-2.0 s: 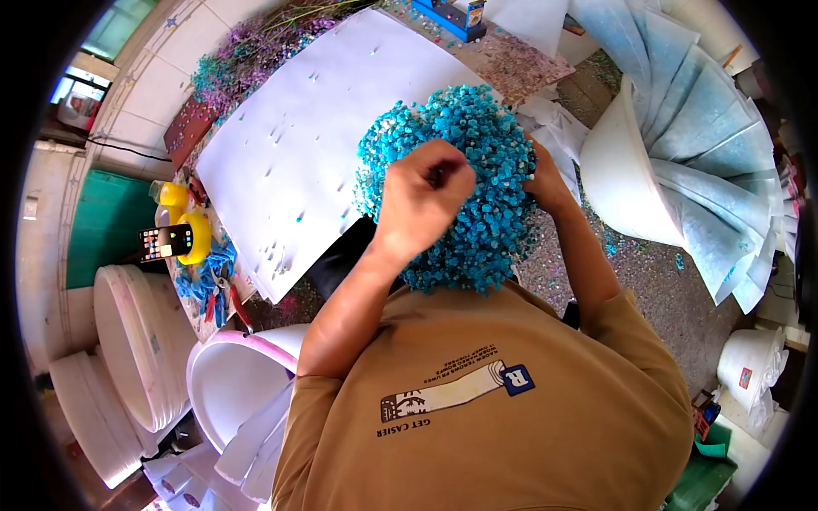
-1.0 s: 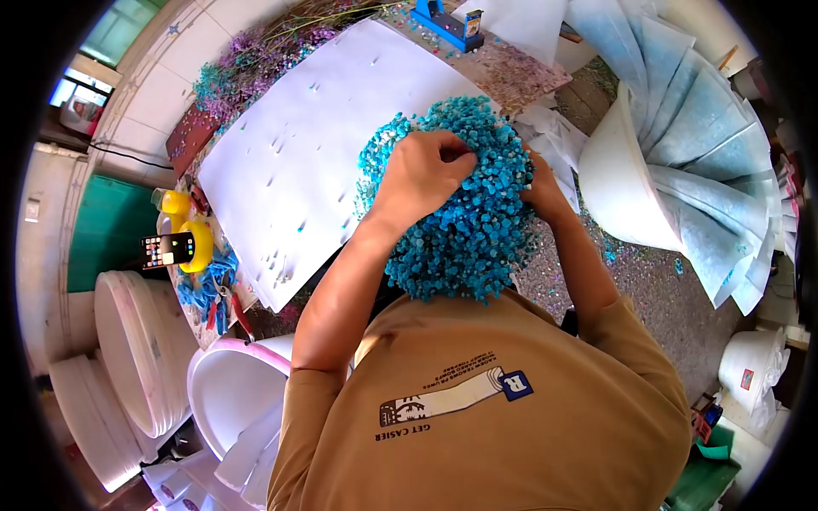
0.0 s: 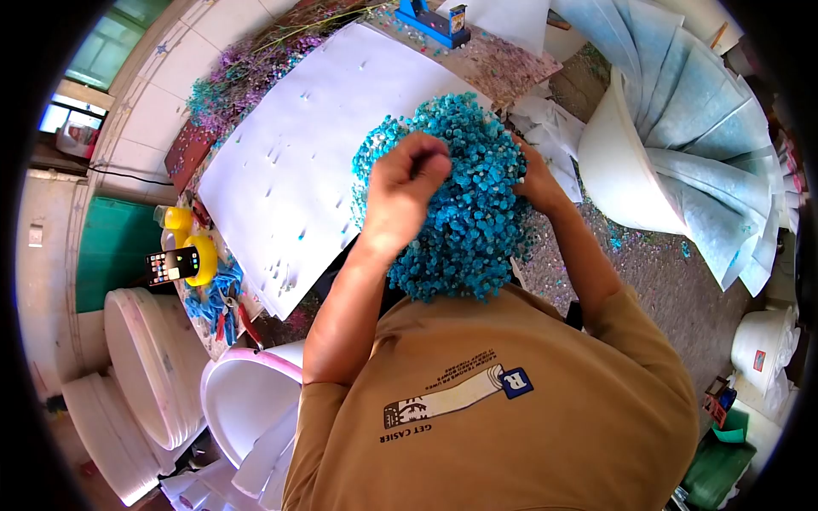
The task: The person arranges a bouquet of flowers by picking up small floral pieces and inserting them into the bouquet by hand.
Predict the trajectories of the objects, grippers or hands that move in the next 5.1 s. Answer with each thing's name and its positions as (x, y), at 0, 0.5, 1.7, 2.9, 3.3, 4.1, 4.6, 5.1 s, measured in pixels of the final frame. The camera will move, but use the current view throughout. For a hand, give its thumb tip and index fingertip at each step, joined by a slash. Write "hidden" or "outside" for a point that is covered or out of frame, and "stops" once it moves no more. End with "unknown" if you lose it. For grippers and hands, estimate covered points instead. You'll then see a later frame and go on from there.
left hand: (447, 160)/(446, 159) (462, 179)/(459, 166) (464, 191)/(464, 186) (463, 195)/(463, 190) (464, 192)/(471, 177) (474, 190)/(474, 186) (482, 216)/(486, 204) (482, 224)/(486, 217)

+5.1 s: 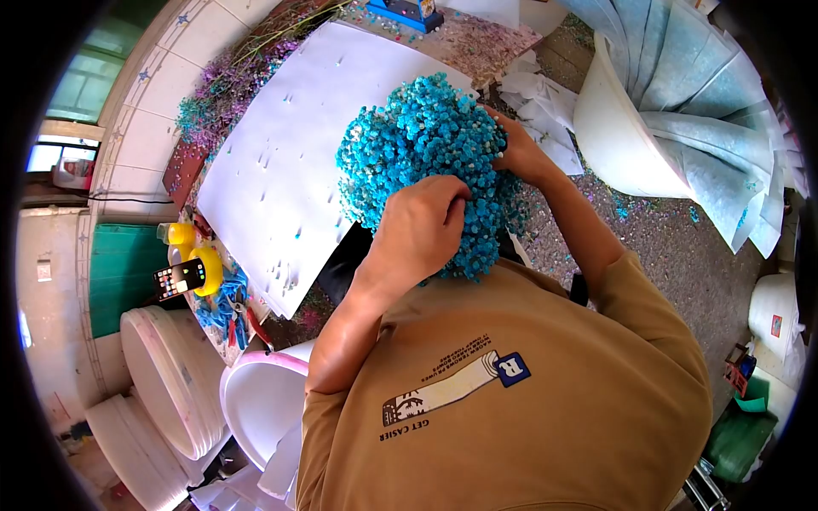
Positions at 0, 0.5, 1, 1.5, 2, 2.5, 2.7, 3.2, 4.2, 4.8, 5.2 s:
left hand: (461, 200)/(466, 192) (376, 156)/(391, 182) (453, 156)/(449, 145) (455, 173)/(451, 165) (462, 165)/(460, 156) (466, 159)/(463, 141) (463, 153)/(461, 141) (467, 123)/(455, 112) (490, 152)/(482, 147) (465, 147)/(458, 152) (473, 150)/(469, 144)

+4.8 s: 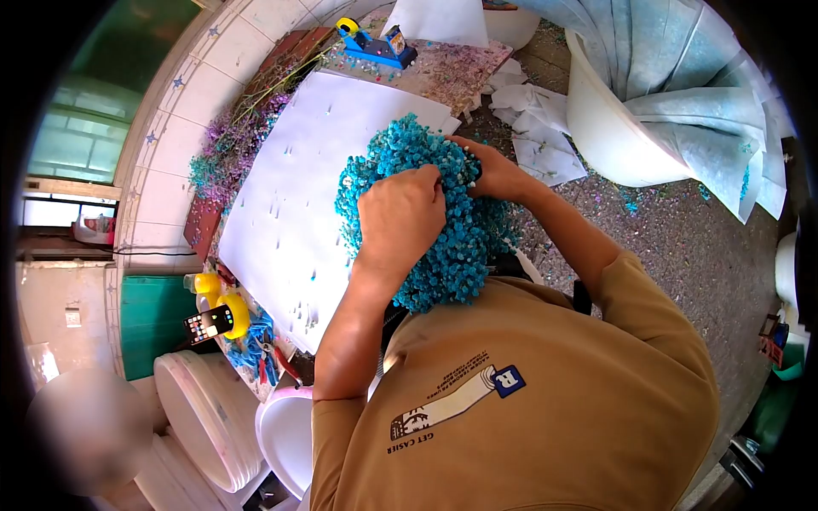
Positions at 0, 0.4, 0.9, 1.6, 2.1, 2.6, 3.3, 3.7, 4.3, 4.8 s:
blue baby's breath bouquet: (424, 212) (425, 212) (429, 212) (428, 212) (426, 213) (426, 211) (437, 194) (341, 182) (333, 229) (335, 231)
left hand: (436, 182)/(431, 188) (444, 183)/(440, 178) (448, 167)/(448, 158) (458, 165)/(452, 159) (476, 183)/(468, 168) (420, 210)/(421, 213) (418, 265)/(423, 246) (319, 272)/(304, 241) (314, 271)/(309, 257) (325, 293)/(324, 277)
right hand: (467, 194)/(444, 138) (466, 194)/(443, 138) (466, 196)/(443, 139) (473, 197)/(444, 137) (464, 195)/(444, 136) (469, 199)/(442, 141) (482, 151)/(475, 125) (437, 133)/(412, 26) (360, 174)/(341, 143) (357, 163)/(345, 136)

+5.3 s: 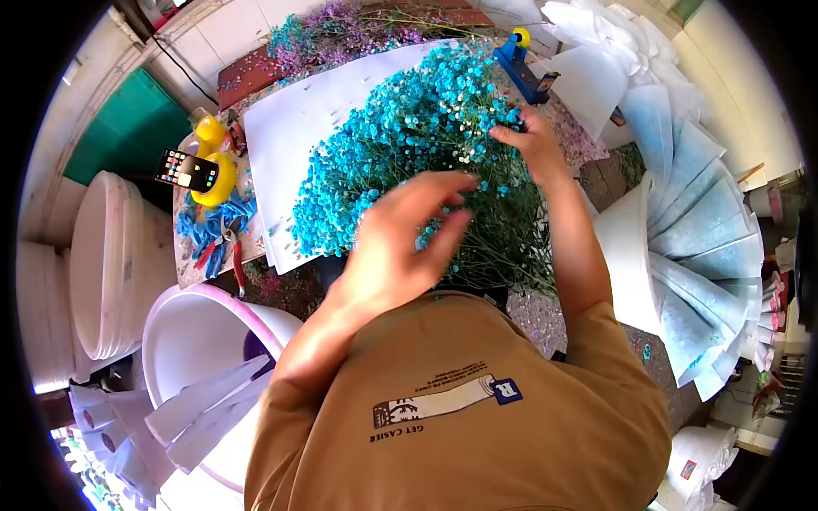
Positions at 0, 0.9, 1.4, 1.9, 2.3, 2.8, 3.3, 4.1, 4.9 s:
blue baby's breath bouquet: (422, 166) (443, 174) (438, 167) (472, 188) (498, 194) (492, 196) (422, 180) (376, 222) (375, 211)
left hand: (462, 223)/(471, 184) (395, 172)/(391, 175) (472, 181)/(463, 176) (489, 209)/(494, 209) (531, 178)/(532, 182) (513, 169)/(523, 147) (527, 234)/(524, 230) (417, 90)/(416, 92) (317, 261)/(308, 250)
right hand: (493, 130)/(494, 112) (487, 145)/(510, 105) (490, 137)/(511, 106) (524, 154)/(547, 121) (544, 255)/(544, 241) (551, 236)/(547, 234) (537, 235)/(535, 234) (536, 235)/(537, 235) (379, 232)/(377, 217)

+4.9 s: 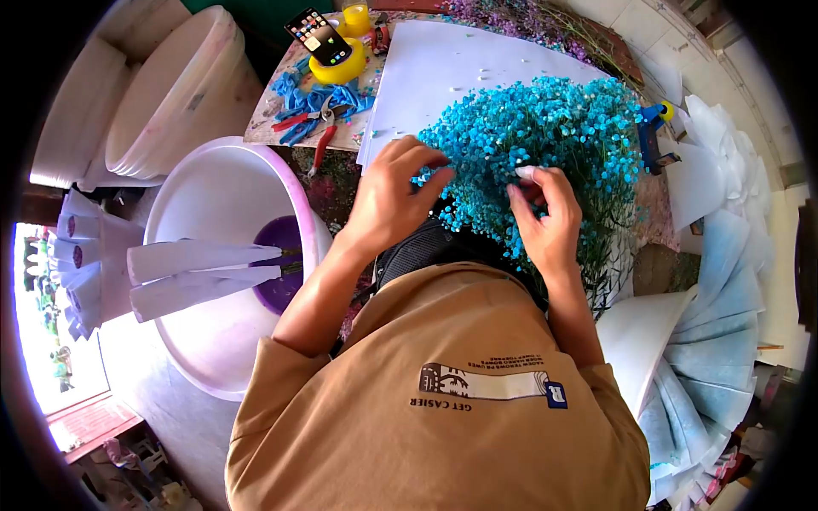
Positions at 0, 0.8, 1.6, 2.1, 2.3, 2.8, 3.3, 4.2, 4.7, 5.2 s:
blue baby's breath bouquet: (537, 166) (559, 165) (559, 165) (556, 166) (555, 164) (563, 165) (562, 165) (564, 164) (555, 168) (549, 167)
left hand: (447, 176)/(443, 161) (489, 165)/(484, 152) (490, 187)/(488, 176) (508, 180)/(492, 167) (506, 179)/(490, 166) (439, 135)/(446, 153) (473, 154)/(472, 151) (485, 147)/(474, 136) (435, 121)/(438, 122) (459, 147)/(461, 146)
right hand: (515, 188)/(525, 173) (518, 189)/(532, 161) (531, 191)/(543, 160) (528, 192)/(536, 162) unknown

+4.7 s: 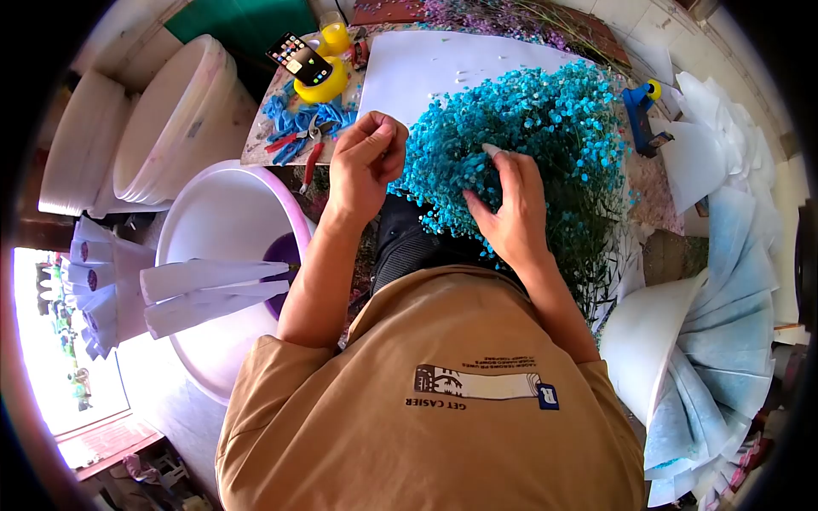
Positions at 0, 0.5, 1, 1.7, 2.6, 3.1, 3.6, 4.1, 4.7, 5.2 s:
left hand: (392, 131)/(394, 131) (423, 152)/(428, 151) (435, 167)/(436, 157) (465, 195)/(461, 185) (445, 148)/(450, 152) (463, 154)/(461, 144) (454, 148)/(448, 135) (460, 153)/(442, 144) (460, 151)/(444, 138) (437, 153)/(431, 147)
right hand: (472, 193)/(488, 150) (488, 157)/(496, 140) (487, 160)/(494, 142) (494, 157)/(503, 142) (494, 161)/(501, 146) (491, 163)/(499, 145) (480, 161)/(490, 148) (485, 160)/(492, 151) stops

